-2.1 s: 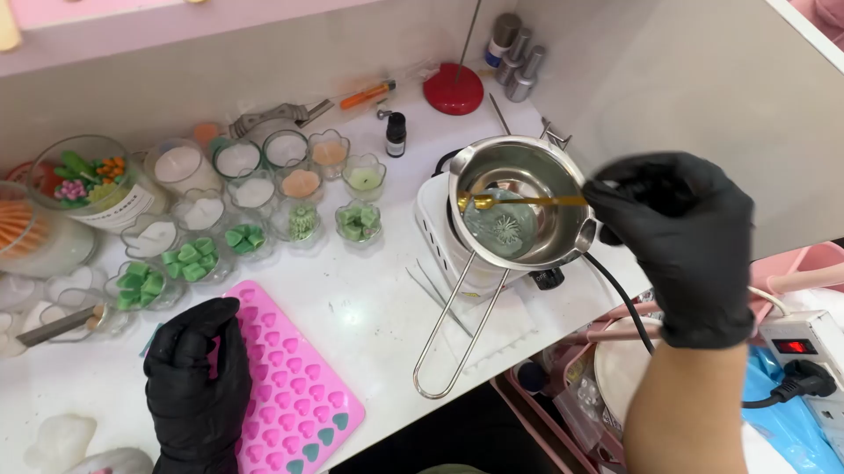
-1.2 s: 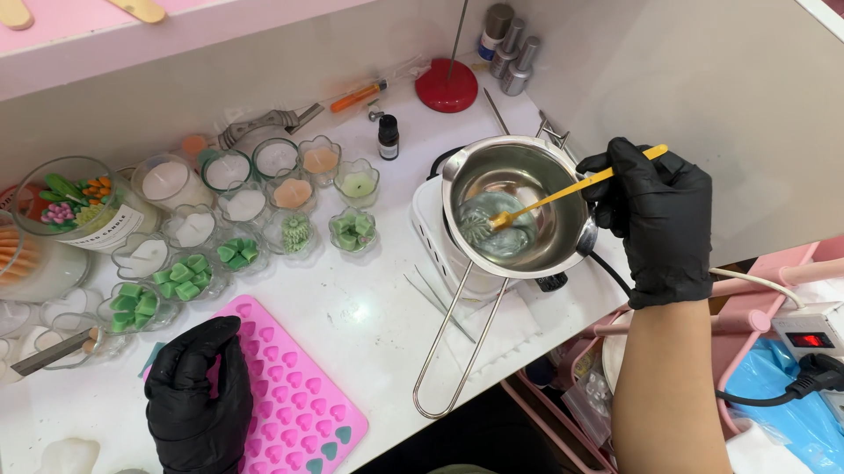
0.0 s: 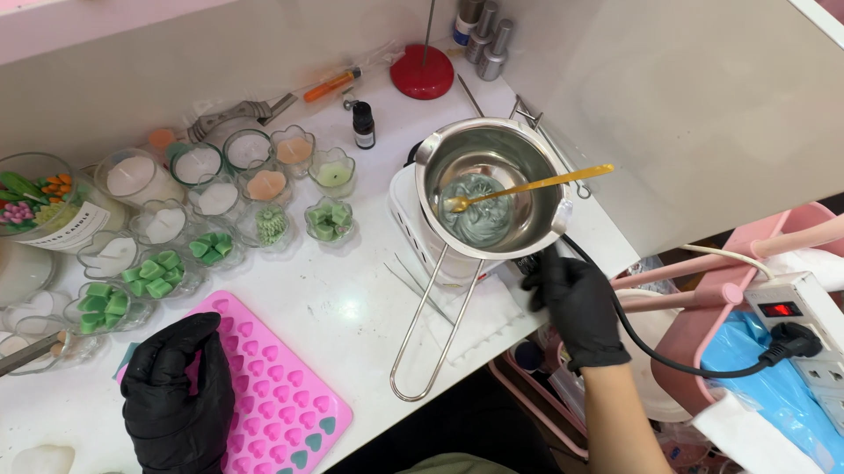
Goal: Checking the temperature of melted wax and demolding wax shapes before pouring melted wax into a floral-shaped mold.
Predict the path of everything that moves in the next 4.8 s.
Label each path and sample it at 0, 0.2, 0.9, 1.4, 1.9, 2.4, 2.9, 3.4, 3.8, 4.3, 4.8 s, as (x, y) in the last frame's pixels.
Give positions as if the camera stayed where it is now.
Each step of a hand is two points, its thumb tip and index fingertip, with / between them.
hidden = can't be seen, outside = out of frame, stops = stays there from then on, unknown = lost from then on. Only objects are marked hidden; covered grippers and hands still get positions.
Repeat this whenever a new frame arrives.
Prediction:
digital probe thermometer: hidden hidden hidden hidden hidden (676, 175) (446, 278) (381, 247) (381, 240) (380, 238) (388, 232)
left hand: (214, 348)/(210, 326) (212, 349)/(208, 329) (197, 368)/(190, 357) (203, 379)/(197, 369) (205, 369)/(200, 351) (202, 367)/(196, 351) (379, 302)/(392, 245) (302, 282)/(314, 234) (319, 291)/(320, 241) (287, 280)/(305, 226) (301, 259)/(321, 204)
right hand: (543, 249)/(529, 285) (521, 262)/(535, 282) (526, 264)/(536, 263) (561, 239)/(567, 235) (543, 212)/(549, 182) (684, 229)/(716, 211) (502, 304)/(520, 268) (380, 253)/(376, 209) (383, 233)/(377, 203) (490, 154)/(416, 174) (455, 203)/(404, 181)

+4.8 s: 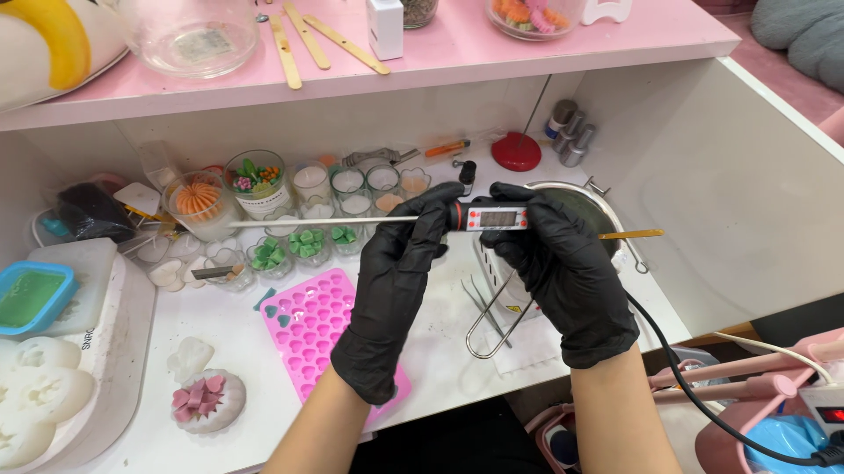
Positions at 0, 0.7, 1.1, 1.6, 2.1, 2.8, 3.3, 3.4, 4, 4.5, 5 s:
steel melting pot with wire handle: (575, 217) (561, 232) (565, 223) (536, 202) (537, 200) (525, 189) stops
digital probe thermometer: (491, 217) (611, 197) (799, 237) (728, 232) (690, 205) (680, 212) stops
left hand: (436, 217)/(452, 190) (527, 286)/(531, 315) (540, 305)/(547, 317) (524, 301)/(524, 307) (523, 302)/(520, 306) (509, 294)/(512, 293) stops
right hand: (541, 206)/(506, 191) (668, 206)/(650, 180) outside (783, 216)/(761, 204) (739, 186)/(713, 170) (729, 205)/(704, 175) (718, 207)/(697, 178) (720, 207)/(698, 178) (721, 211)/(698, 178) stops

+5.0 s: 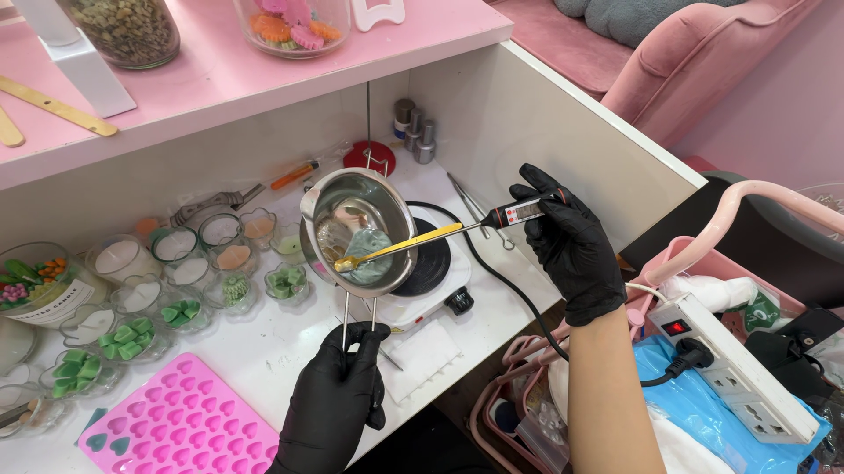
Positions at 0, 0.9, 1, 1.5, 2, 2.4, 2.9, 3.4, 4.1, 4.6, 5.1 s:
steel melting pot with wire handle: (360, 233) (381, 234) (390, 235) (412, 234) (418, 224) stops
digital probe thermometer: (518, 212) (541, 208) (553, 207) (605, 226) (568, 358) (550, 421) (586, 441) (538, 288) (498, 297) stops
pink silicone heart mold: (182, 424) (182, 424) (182, 424) (182, 424) (182, 424) (182, 424) (182, 424) (182, 424) (187, 464) (183, 451) (183, 469)
teal wax heart: hidden hidden hidden hidden outside outside outside outside outside outside (250, 443)
left hand: (380, 341)/(387, 334) (387, 336)/(402, 338) (389, 336)/(410, 336) (364, 314)/(420, 326) (408, 423)/(387, 389) (427, 432)/(406, 382) (452, 404)/(429, 346) (398, 462)/(397, 424) outside outside outside
right hand: (549, 203)/(530, 172) (577, 197)/(560, 165) (591, 194)/(577, 160) (653, 220)/(647, 197) unknown

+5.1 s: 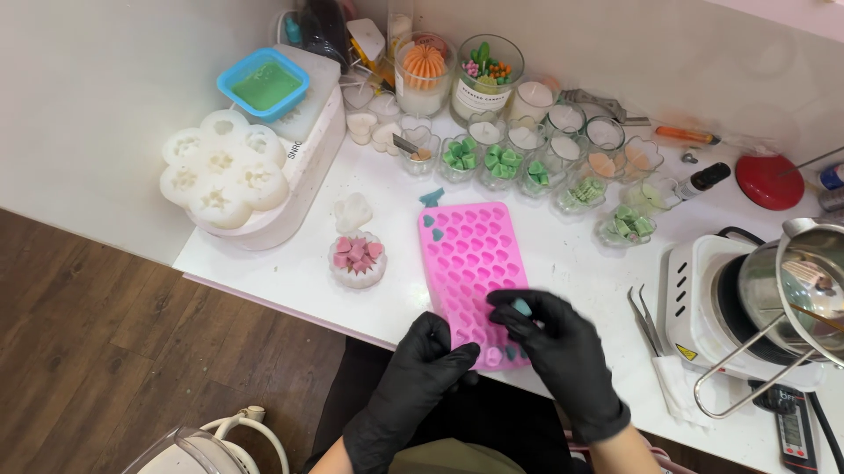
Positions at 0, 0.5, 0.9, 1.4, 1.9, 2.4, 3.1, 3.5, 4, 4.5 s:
pink silicone heart mold: (472, 276) (468, 297) (475, 304) (476, 304) (468, 311) (464, 299) (465, 285) (465, 286) (457, 296) (463, 286)
teal wax heart: (522, 307) (441, 185) (449, 195) stops
teal wax heart: (517, 347) (517, 347) (517, 347) (517, 347) (517, 347) (517, 347) (474, 343) (448, 341) (425, 286) (401, 229)
left hand: (471, 349)/(447, 346) (449, 358)/(441, 325) (447, 359)/(427, 332) (444, 374)/(449, 350) (442, 375)/(436, 349) (418, 371)/(405, 319) (477, 399)/(487, 352) (461, 353)/(460, 335) (430, 212)/(441, 188) (469, 386)/(469, 347)
right hand: (505, 315)/(494, 293) (449, 206)/(448, 172) (537, 290)/(529, 267) (482, 340)/(472, 314) (537, 365)/(538, 352) (484, 404)/(473, 397) (506, 402)/(501, 386) (497, 391)/(490, 375) (489, 390)/(479, 385) (503, 386)/(505, 383)

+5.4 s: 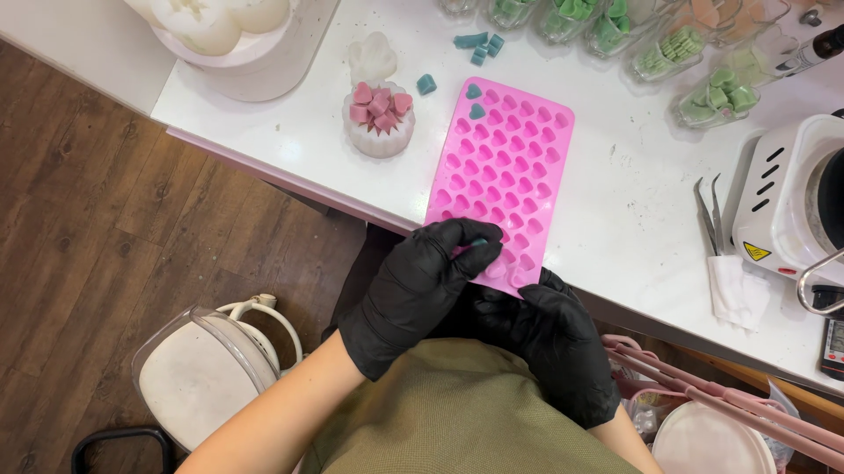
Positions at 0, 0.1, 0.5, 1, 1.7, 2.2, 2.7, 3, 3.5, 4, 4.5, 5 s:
pink silicone heart mold: (500, 182) (502, 186) (503, 187) (508, 187) (506, 197) (498, 203) (498, 196) (510, 181) (500, 187) (500, 191) (507, 193) (507, 191)
teal wax heart: (477, 244) hidden hidden hidden hidden hidden hidden (489, 74) stops
teal wax heart: (466, 269) (466, 269) (466, 269) (495, 268) (470, 265) (464, 189) (458, 122) (455, 85) stops
left hand: (491, 259)/(496, 236) (482, 247)/(491, 232) (440, 224)/(462, 199) (500, 305)/(504, 253) (512, 267)/(516, 261) (488, 207)/(499, 210) (488, 66)/(485, 43) (524, 301)/(548, 245) (481, 286)/(507, 255) (481, 291)/(505, 266) (494, 287)/(497, 271) (493, 279)/(500, 264)
right hand: (537, 295)/(518, 272) (533, 296)/(507, 276) (494, 289)/(477, 279) (517, 290)/(501, 284) (525, 290)/(507, 279) (523, 286)/(509, 284) (559, 310)/(555, 293) (543, 318)/(568, 291) (529, 305)/(534, 279) (539, 304)/(533, 279) (535, 308)/(536, 273) (514, 298)/(528, 267)

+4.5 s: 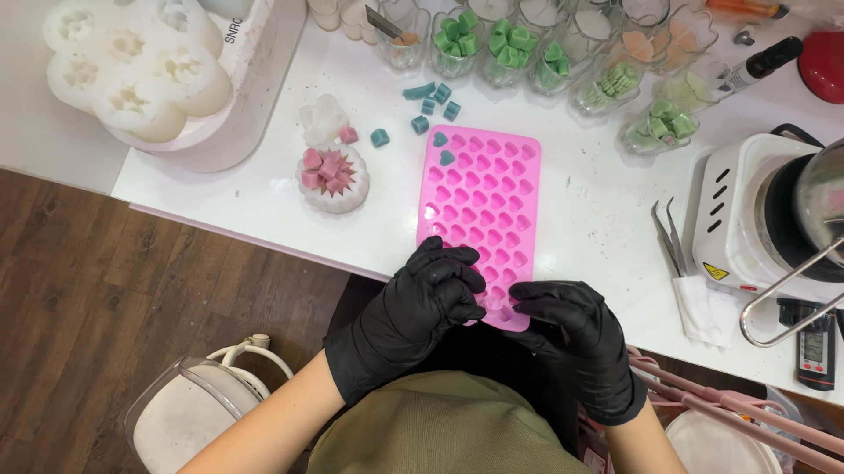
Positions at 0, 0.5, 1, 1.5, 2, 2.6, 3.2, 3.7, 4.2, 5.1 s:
pink silicone heart mold: (479, 224) (478, 222) (483, 223) (482, 221) (484, 222) (484, 238) (480, 249) (475, 249) (480, 252) (484, 249)
left hand: (473, 320)/(474, 304) (472, 312)/(475, 298) (468, 310)/(472, 297) (462, 306)/(471, 295) (458, 311)/(465, 300) (451, 221)/(420, 190) (474, 183)/(471, 173) (470, 176)/(468, 153) (467, 180)/(471, 159) (480, 152)/(475, 128)
right hand: (518, 334)/(515, 301) (495, 327)/(505, 297) (488, 325)/(500, 295) (494, 324)/(492, 300) (496, 336)/(477, 310) (527, 361)/(517, 306) (509, 175)/(516, 120) (487, 169)/(508, 116) (480, 171)/(493, 119) (504, 172)/(506, 117)

